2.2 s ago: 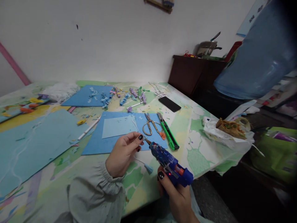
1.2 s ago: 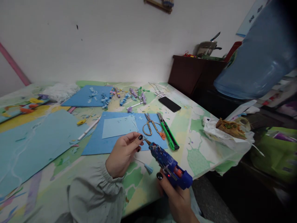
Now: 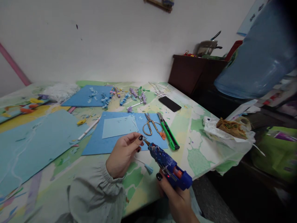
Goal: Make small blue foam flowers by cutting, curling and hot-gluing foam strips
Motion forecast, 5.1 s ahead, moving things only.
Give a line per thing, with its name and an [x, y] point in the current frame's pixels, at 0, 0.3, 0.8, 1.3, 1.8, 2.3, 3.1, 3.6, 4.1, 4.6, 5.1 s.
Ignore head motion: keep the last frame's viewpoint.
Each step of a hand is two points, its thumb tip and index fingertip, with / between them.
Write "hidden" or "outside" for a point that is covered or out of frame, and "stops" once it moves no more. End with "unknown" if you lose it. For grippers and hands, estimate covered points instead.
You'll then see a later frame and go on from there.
blue hot glue gun: [168, 166] [168, 166] [198, 156] [191, 142] stops
small light blue foam petal piece: [142, 140] [142, 140] [140, 138] [145, 145] [150, 154] [151, 156] [137, 144] [136, 154] [136, 157] [136, 157] [137, 160]
left hand: [146, 137]/[144, 138] [146, 137]/[144, 138] [144, 136]/[142, 137] [148, 142]/[146, 143] [155, 152]/[153, 156] [155, 154]/[152, 160] [138, 147]/[138, 144] [134, 156]/[138, 152] [132, 157]/[134, 153] [132, 157]/[133, 154] [132, 159]/[137, 155]
right hand: [159, 177]/[160, 176] [160, 177]/[160, 175] [184, 160]/[184, 158] [190, 150]/[191, 141] [154, 152]/[149, 150] [154, 154]/[153, 156] [149, 157]/[147, 158] [143, 158]/[143, 160] [142, 159]/[143, 160] [142, 160]/[142, 161] [146, 156]/[141, 154]

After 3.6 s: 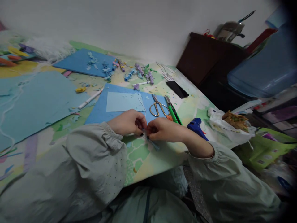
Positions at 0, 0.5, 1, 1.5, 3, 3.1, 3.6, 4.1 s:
white string with blue foam tassel: [150, 141] [150, 142] [150, 142] [151, 141] [144, 116] [143, 114] [140, 117] [143, 116]
small light blue foam petal piece: [144, 132] [144, 135] [144, 134] [145, 137] [141, 115] [139, 114] [138, 117] [140, 117]
left hand: [142, 133]/[146, 130] [140, 134]/[142, 131] [140, 134]/[141, 131] [140, 136]/[144, 133] [138, 115]/[140, 116] [136, 114]/[137, 115] [136, 115]/[137, 119] [137, 115]/[138, 118]
right hand: [151, 137]/[150, 138] [151, 137]/[151, 139] [150, 138]/[150, 139] [154, 135]/[149, 132] [148, 116]/[147, 112] [146, 114]/[144, 111] stops

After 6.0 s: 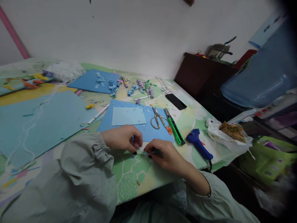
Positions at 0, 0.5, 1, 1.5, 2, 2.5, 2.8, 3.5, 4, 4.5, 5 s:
white string with blue foam tassel: [146, 154] [145, 163] [148, 156] stops
small light blue foam petal piece: [145, 154] [143, 162] [145, 155] stops
small light blue foam petal piece: [148, 111] [148, 111] [148, 111] [148, 111] [148, 110] [148, 109] [146, 110] [139, 114] [142, 116] stops
left hand: [134, 152]/[139, 150] [137, 162]/[139, 161] [135, 146]/[137, 150] [139, 147]/[138, 148] [138, 135]/[138, 140] [135, 132]/[134, 135] [126, 121]/[124, 124] [138, 115]/[137, 116] [140, 117]/[139, 119] stops
right hand: [154, 155]/[146, 154] [154, 164]/[148, 164] [157, 157]/[152, 160] [163, 134]/[157, 132] [147, 109]/[147, 107] [147, 109]/[147, 107] unknown

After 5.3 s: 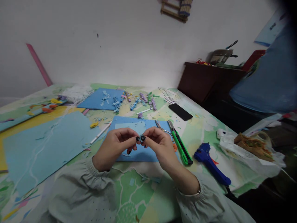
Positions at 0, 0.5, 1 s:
small light blue foam petal piece: [140, 139] [128, 127] [140, 143]
left hand: [140, 138]/[140, 139] [130, 128]/[127, 124] [138, 140]/[141, 140]
right hand: [143, 138]/[144, 138] [146, 137]/[146, 135] [152, 142]/[142, 146]

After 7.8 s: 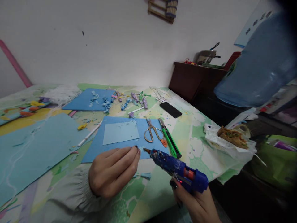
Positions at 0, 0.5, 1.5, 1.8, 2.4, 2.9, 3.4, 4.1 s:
blue hot glue gun: [178, 169] [176, 170] [178, 170] [179, 170] [191, 154] [200, 157] stops
small light blue foam petal piece: [139, 150] [139, 150] [139, 150] [138, 150] [135, 145] [138, 150] [142, 157] [142, 158]
left hand: [131, 166]/[141, 157] [132, 166]/[142, 157] [130, 165]/[142, 157] [130, 166]/[142, 157] [131, 157]/[138, 153] [139, 149]/[138, 151] [142, 157]/[139, 158] [142, 157]/[138, 159]
right hand: [176, 181]/[173, 185] [174, 181]/[171, 185] [174, 181]/[172, 186] [176, 182]/[173, 187] [192, 166]/[193, 156] [175, 159]/[172, 154] [146, 156]/[147, 158] [146, 157]/[147, 157]

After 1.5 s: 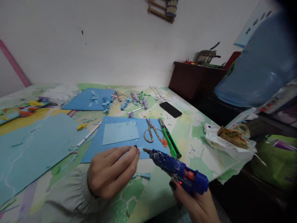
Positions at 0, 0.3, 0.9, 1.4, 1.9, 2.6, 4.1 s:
blue hot glue gun: [178, 170] [179, 170] [191, 154] [200, 157] stops
small light blue foam petal piece: [138, 150] [138, 150] [135, 145] [138, 150] [142, 157] [142, 158] [133, 174]
left hand: [130, 166]/[142, 157] [130, 166]/[142, 157] [131, 157]/[138, 153] [139, 150]/[137, 151] [142, 157]/[138, 158] [142, 158]/[138, 159] [129, 173]/[131, 174]
right hand: [174, 181]/[172, 186] [176, 183]/[173, 187] [192, 166]/[193, 156] [176, 159]/[172, 154] [146, 156]/[147, 158] [146, 157]/[147, 158] [141, 174]/[138, 175]

